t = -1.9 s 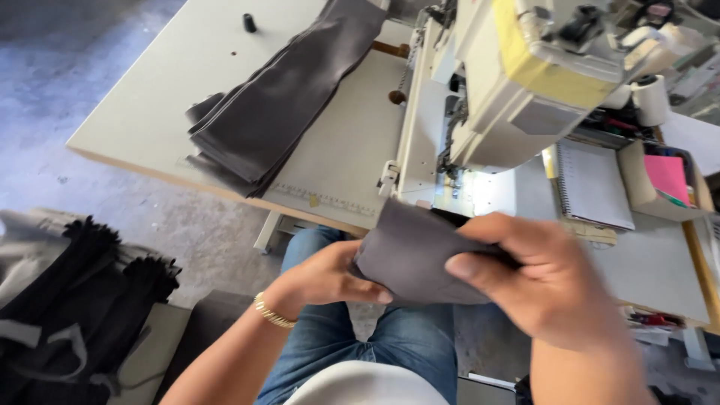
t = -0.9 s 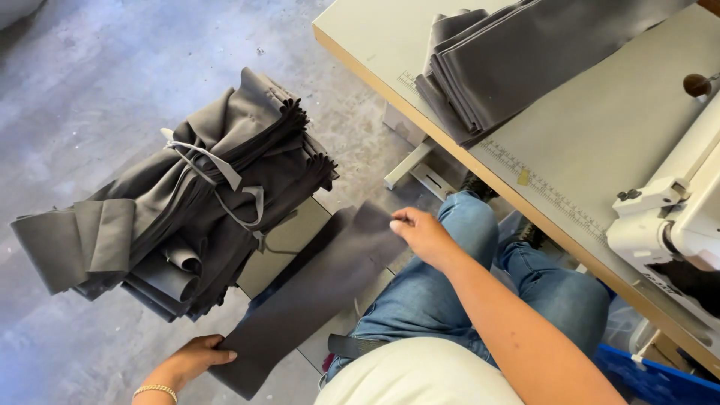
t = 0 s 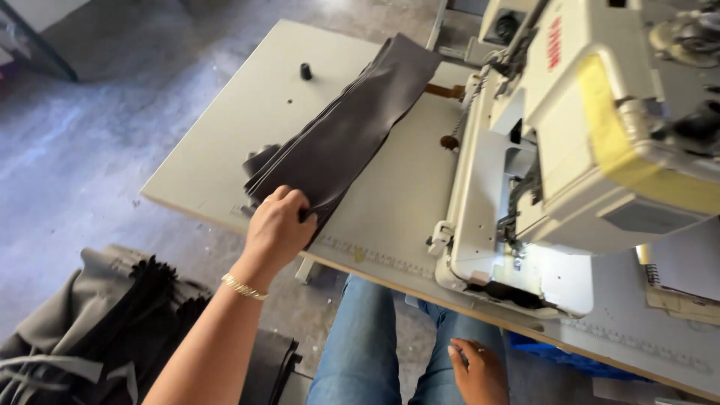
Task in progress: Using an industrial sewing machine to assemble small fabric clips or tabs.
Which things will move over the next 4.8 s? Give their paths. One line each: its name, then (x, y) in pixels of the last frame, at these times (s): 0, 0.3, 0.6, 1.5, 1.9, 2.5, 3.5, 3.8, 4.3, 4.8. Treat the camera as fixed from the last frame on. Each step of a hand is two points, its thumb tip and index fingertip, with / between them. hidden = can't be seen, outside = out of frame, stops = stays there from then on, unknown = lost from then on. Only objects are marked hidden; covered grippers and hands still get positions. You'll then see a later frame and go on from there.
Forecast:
dark gray fabric band: (347, 133) (356, 129) (358, 129) (357, 131) (380, 170) (468, 387) (496, 295) (488, 296) (503, 289) (503, 292)
left hand: (312, 217)/(304, 212) (300, 209)/(309, 222) (297, 210)/(299, 224) (303, 213)/(306, 217) (347, 296)/(347, 298) outside (431, 245)/(423, 232) (454, 218)/(446, 208) (498, 275)/(501, 247) (498, 274)/(501, 246)
right hand: (450, 347)/(451, 339) (449, 345)/(450, 338) (450, 343)/(450, 336) (451, 343)/(449, 339) (427, 329)/(418, 333) outside (611, 296)/(611, 310) (630, 263)/(631, 270) (568, 280)/(562, 273) (570, 282)/(568, 282)

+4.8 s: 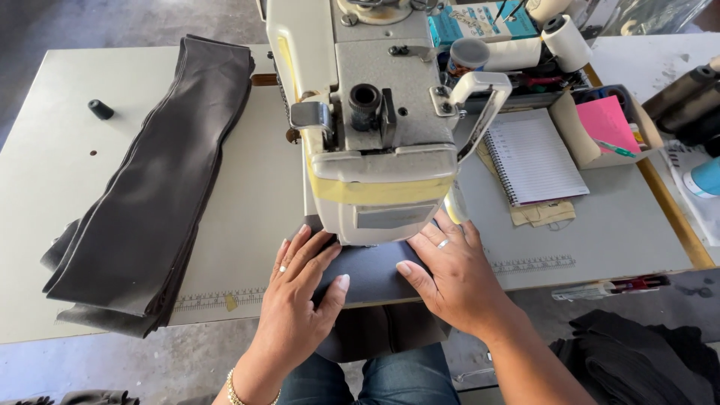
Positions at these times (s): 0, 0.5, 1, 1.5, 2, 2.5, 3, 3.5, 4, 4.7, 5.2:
dark gray fabric band: (374, 279) (373, 280) (373, 280) (375, 284) (375, 285) (376, 283) (368, 281) (364, 276) (397, 276) (374, 280) (376, 278)
left hand: (342, 279)/(338, 247) (342, 278)/(340, 248) (342, 282)/(342, 249) (345, 287)/(342, 260) (344, 289)/(341, 263) (344, 286)/(341, 259) (343, 304)/(312, 250) (259, 321)/(261, 279) (298, 312)/(330, 280) (330, 283)/(336, 256) (332, 282)/(338, 253)
right hand: (402, 261)/(411, 255) (405, 262)/(410, 250) (406, 264)/(404, 239) (409, 268)/(405, 238) (410, 273)/(407, 240) (410, 268)/(406, 235) (411, 262)/(407, 233) (441, 233)/(460, 252) (490, 223)/(504, 248) (408, 275)/(410, 248) (411, 268)/(416, 254)

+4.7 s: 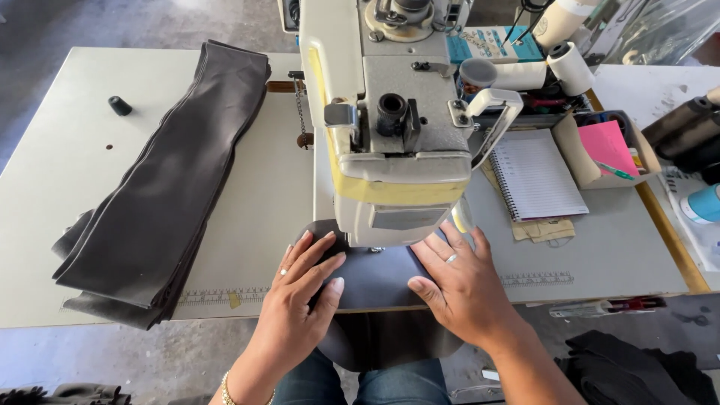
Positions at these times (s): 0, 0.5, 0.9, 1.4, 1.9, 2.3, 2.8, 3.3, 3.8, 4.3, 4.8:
dark gray fabric band: (379, 283) (381, 280) (381, 284) (381, 285) (390, 287) (386, 289) (389, 289) (389, 285) (396, 286) (409, 290) (325, 360)
left hand: (337, 284)/(344, 258) (339, 283)/(345, 255) (339, 284)/(345, 257) (339, 284)/(345, 257) (339, 289)/(346, 263) (338, 292)/(345, 268) (338, 292)/(346, 269) (339, 289)/(345, 264) (350, 300)/(359, 282) (373, 301)/(395, 286) (261, 327)/(279, 312)
right hand: (413, 280)/(415, 254) (417, 273)/(421, 261) (420, 277)/(415, 253) (420, 277)/(413, 250) (446, 283)/(454, 237) (434, 284)/(426, 244) (439, 279)/(427, 242) (443, 275)/(427, 241) (452, 272)/(440, 238) (491, 274)/(478, 254) (475, 344)/(446, 326)

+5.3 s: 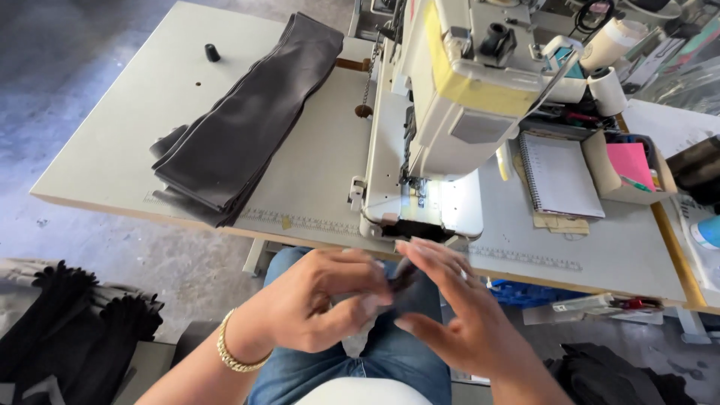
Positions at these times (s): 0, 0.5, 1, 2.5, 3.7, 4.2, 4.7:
dark gray fabric band: (388, 290) (377, 290) (341, 250) (215, 347) stops
dark gray fabric band: (253, 116) (253, 116) (253, 116) (253, 116) (262, 106) (321, 232) (317, 325)
left hand: (373, 298)/(384, 308) (344, 337)/(361, 272) (225, 403)/(232, 387) (222, 194)/(216, 196) (193, 193)/(196, 194) (310, 315)/(351, 306) (323, 281)/(314, 281)
right hand: (404, 320)/(407, 250) (393, 285)/(397, 277) (424, 137)/(426, 133) (377, 300)/(379, 292) (376, 297)/(378, 293) (354, 334)/(354, 293) (360, 341)/(361, 333)

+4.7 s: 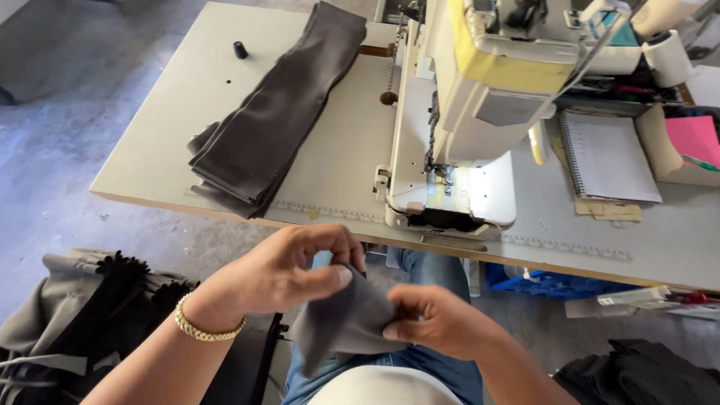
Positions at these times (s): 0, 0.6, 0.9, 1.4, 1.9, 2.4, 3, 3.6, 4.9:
dark gray fabric band: (343, 315) (340, 347) (393, 340) (417, 248) (410, 251) (422, 245) (417, 245) stops
left hand: (343, 275)/(335, 275) (385, 285)/(385, 289) (341, 318)/(365, 306) (343, 193)/(341, 183) (342, 162)/(337, 156) (417, 194)/(424, 179) (411, 191)/(420, 175) (411, 193)/(420, 175) (410, 198)/(423, 185)
right hand: (385, 332)/(385, 325) (395, 318)/(383, 302) (460, 318)/(469, 324) (522, 211)/(525, 225) (509, 170)/(518, 180) (472, 195)/(474, 189) (472, 195)/(475, 191) (472, 195)/(473, 187) (475, 199)/(474, 180)

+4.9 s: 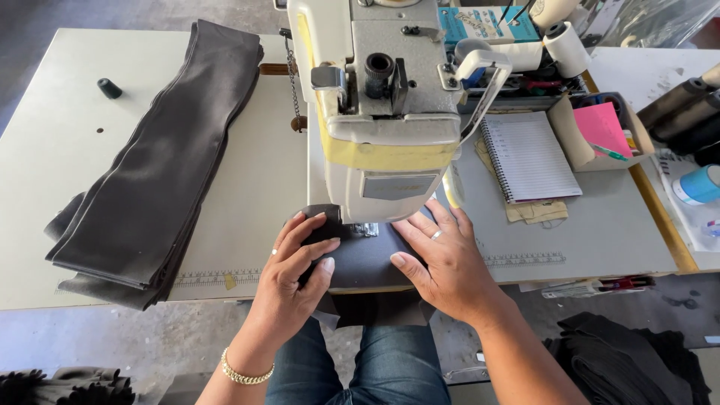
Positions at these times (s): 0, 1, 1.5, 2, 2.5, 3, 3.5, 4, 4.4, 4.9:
left hand: (327, 262)/(339, 245) (328, 260)/(336, 242) (327, 253)/(336, 236) (292, 282)/(279, 257) (239, 240)/(242, 219) (319, 251)/(316, 231) (334, 252)/(341, 225) (315, 250)/(323, 222) stops
right hand: (397, 254)/(395, 226) (399, 251)/(396, 227) (399, 244)/(394, 224) (454, 227)/(457, 217) (469, 217)/(496, 239) (405, 262)/(414, 221) (416, 259)/(415, 225) (414, 259)/(412, 229) stops

